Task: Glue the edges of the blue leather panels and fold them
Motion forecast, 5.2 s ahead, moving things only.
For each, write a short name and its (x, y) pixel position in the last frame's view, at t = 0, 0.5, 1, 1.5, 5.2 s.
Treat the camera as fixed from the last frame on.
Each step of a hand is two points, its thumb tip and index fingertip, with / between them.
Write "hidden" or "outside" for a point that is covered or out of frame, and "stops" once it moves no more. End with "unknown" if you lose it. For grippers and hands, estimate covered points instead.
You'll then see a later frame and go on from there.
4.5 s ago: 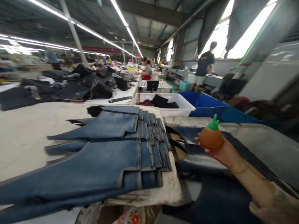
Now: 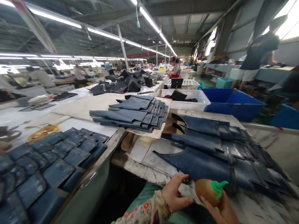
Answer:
amber glue bottle with green nozzle: (209, 192) (154, 161) (131, 143) (113, 128) (113, 128)
worn white work board: (206, 163) (206, 163) (206, 163) (209, 175) (249, 157)
stack of blue leather panels: (210, 169) (210, 169) (210, 169) (210, 169) (224, 195)
left hand: (194, 206)/(190, 177) (158, 164)/(153, 152) unknown
right hand: (206, 197)/(211, 186) (184, 198)/(186, 178) (197, 210)/(195, 194) (241, 200)/(239, 197) unknown

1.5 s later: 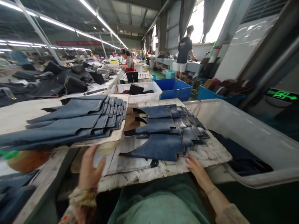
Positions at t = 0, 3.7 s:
worn white work board: (168, 152) (187, 127)
stack of blue leather panels: (161, 147) (178, 162)
left hand: (104, 158)/(96, 146) (185, 142)/(182, 146)

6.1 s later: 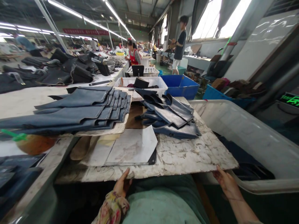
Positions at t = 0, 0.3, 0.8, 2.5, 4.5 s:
worn white work board: (166, 149) (170, 159) (179, 147) stops
stack of blue leather panels: (172, 118) (172, 118) (172, 118) (185, 119) (197, 141)
left hand: (131, 170)/(131, 170) (124, 178)/(127, 183) (146, 162)/(147, 157) (150, 156)/(155, 150) (190, 154)/(192, 155)

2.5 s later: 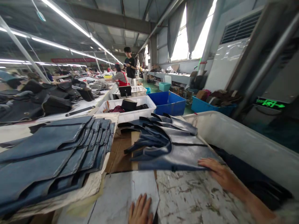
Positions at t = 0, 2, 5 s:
stack of blue leather panels: (180, 156) (202, 190) outside
blue leather panel: (180, 137) (180, 137) (180, 180)
left hand: (144, 213)/(150, 199) (198, 216)/(201, 213) (186, 205)/(183, 200)
right hand: (205, 171)/(197, 165) (221, 176)/(207, 174) (202, 163)/(199, 164)

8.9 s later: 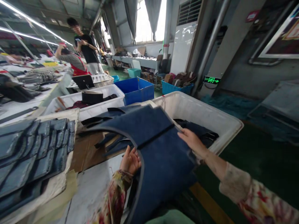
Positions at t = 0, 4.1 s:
left hand: (134, 148)/(142, 149) (139, 149)/(139, 142)
right hand: (179, 133)/(177, 133) (166, 151)/(166, 156)

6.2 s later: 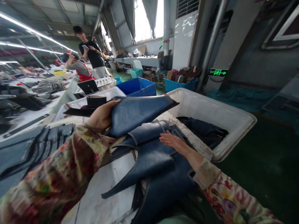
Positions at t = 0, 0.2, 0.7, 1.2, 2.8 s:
blue leather panel: (138, 113) (153, 136) (158, 175) (157, 176) (148, 151)
left hand: (122, 103)/(125, 102) (134, 125)/(131, 114) (144, 166)/(138, 155) (142, 171)/(139, 162) (132, 116)/(131, 118)
right hand: (168, 132)/(160, 135) (192, 123)/(175, 128) (174, 151)/(171, 149) (173, 154)/(172, 147) (159, 154)/(154, 146)

